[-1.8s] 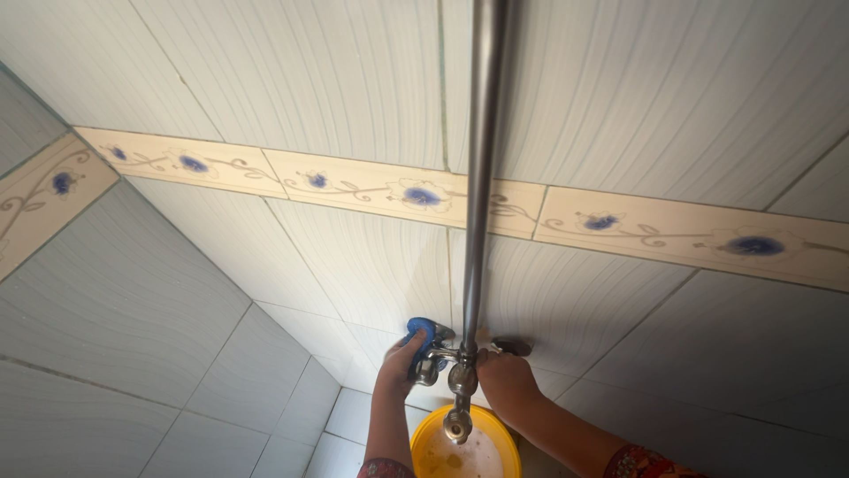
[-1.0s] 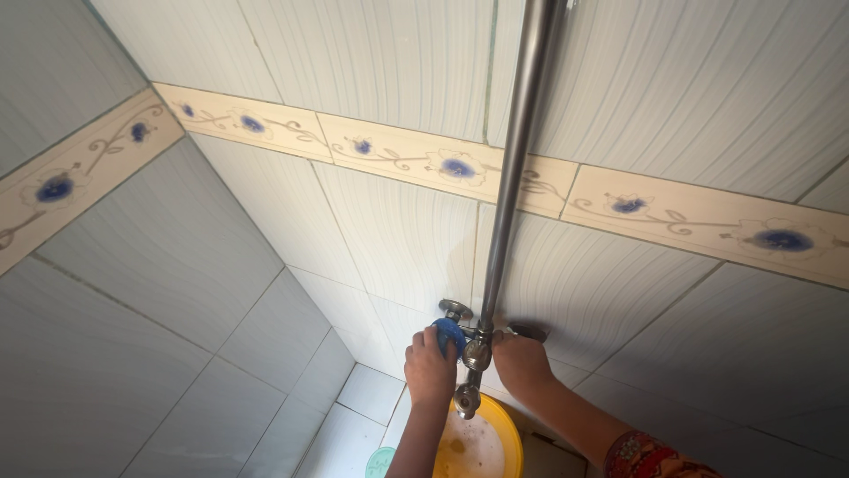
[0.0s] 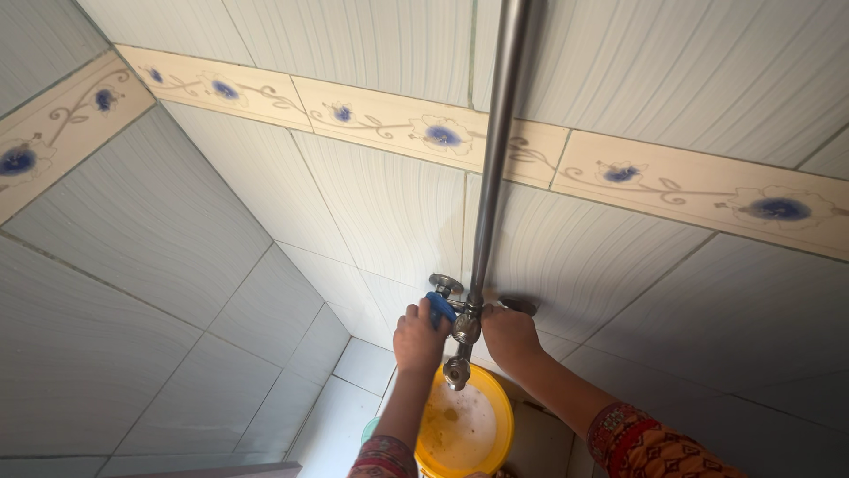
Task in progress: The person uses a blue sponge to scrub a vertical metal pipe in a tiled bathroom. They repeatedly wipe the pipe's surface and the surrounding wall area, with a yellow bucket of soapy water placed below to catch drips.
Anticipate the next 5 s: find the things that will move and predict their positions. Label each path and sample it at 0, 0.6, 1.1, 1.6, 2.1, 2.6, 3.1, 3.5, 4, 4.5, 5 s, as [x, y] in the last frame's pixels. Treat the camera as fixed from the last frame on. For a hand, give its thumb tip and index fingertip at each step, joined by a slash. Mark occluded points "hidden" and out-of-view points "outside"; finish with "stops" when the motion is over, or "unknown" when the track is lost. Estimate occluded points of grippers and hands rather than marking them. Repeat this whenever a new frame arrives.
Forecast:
blue mesh scrubbing sponge: [440, 309] [440, 311] [439, 308] [433, 313] [418, 335] [472, 361] [438, 359] [447, 337] [471, 340] [467, 352] [384, 368]
left hand: [442, 319]/[425, 308] [445, 320]/[429, 310] [446, 326]/[429, 303] [423, 306]/[421, 313] [421, 338]/[402, 327] [477, 365]/[462, 356] [429, 344]/[422, 351] [451, 335]/[431, 337] [476, 337]/[472, 326] [468, 340]/[467, 336] [381, 351]/[381, 351]
right hand: [495, 325]/[493, 322] [495, 325]/[493, 323] [495, 324]/[493, 322] [497, 328]/[495, 324] [499, 320]/[497, 319] [501, 322]/[498, 318] [500, 320]/[497, 318] [496, 333]/[493, 305] [500, 355]/[492, 316] [496, 353]/[491, 325] [454, 382]/[450, 360]

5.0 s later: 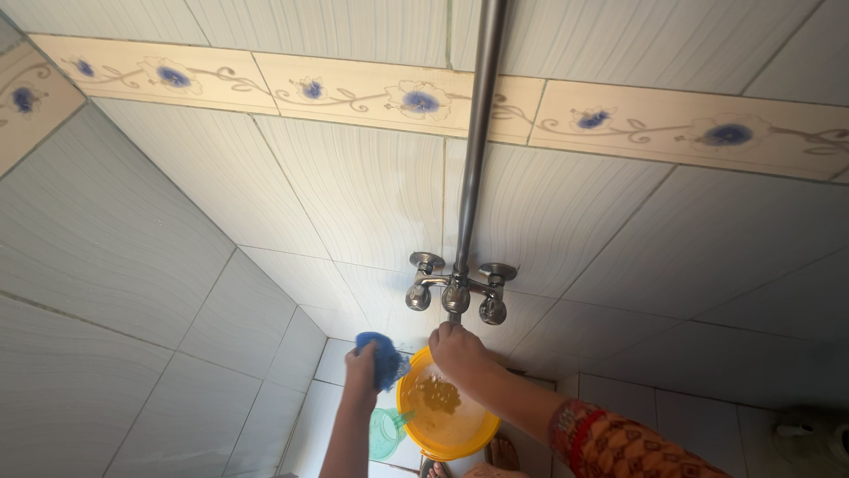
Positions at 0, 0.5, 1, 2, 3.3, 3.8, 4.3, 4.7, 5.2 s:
blue mesh scrubbing sponge: [379, 358] [433, 325] [532, 317] [494, 279] [489, 306] [499, 297] [504, 300] [485, 293] [499, 298]
left hand: [374, 341]/[372, 342] [405, 311]/[431, 310] [494, 291]/[498, 280] [477, 302]/[472, 289] [474, 305]/[468, 299] [474, 304]/[468, 298] [472, 309]/[466, 299] [466, 320]/[468, 299] [469, 313]/[468, 294]
right hand: [454, 356]/[446, 335] [467, 326]/[463, 329] [562, 307]/[536, 304] [488, 301]/[489, 284] [475, 289]/[465, 268] [503, 291]/[503, 273] [502, 280]/[488, 284] [490, 277]/[487, 284] [500, 281]/[491, 285]

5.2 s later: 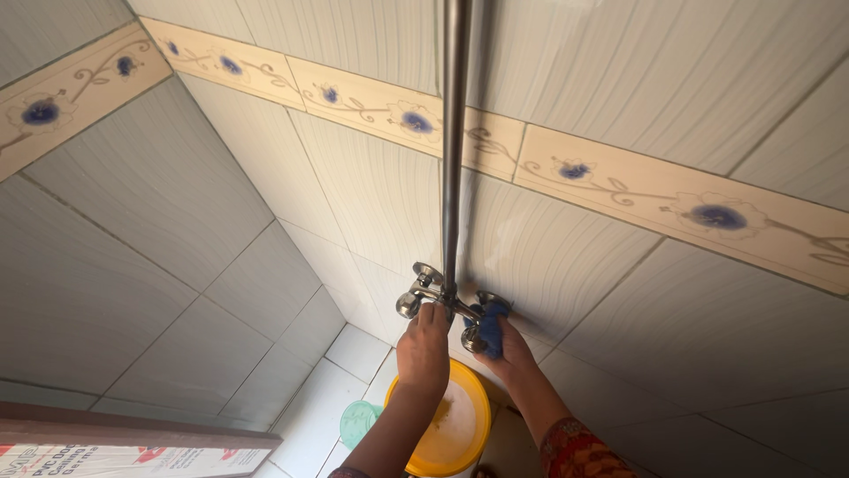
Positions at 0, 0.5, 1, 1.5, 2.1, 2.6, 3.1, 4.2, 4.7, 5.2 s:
blue mesh scrubbing sponge: [491, 329] [479, 336] [491, 346] [478, 291] [445, 273] [447, 209] [437, 190] [447, 117] [444, 253] [458, 281]
right hand: [496, 313]/[487, 314] [483, 321]/[474, 326] [487, 342]/[497, 331] [472, 284]/[481, 270] [445, 267]/[443, 256] [450, 208]/[446, 196] [441, 190]/[435, 179] [455, 119]/[451, 112] [446, 249]/[446, 240] [458, 279]/[459, 270]

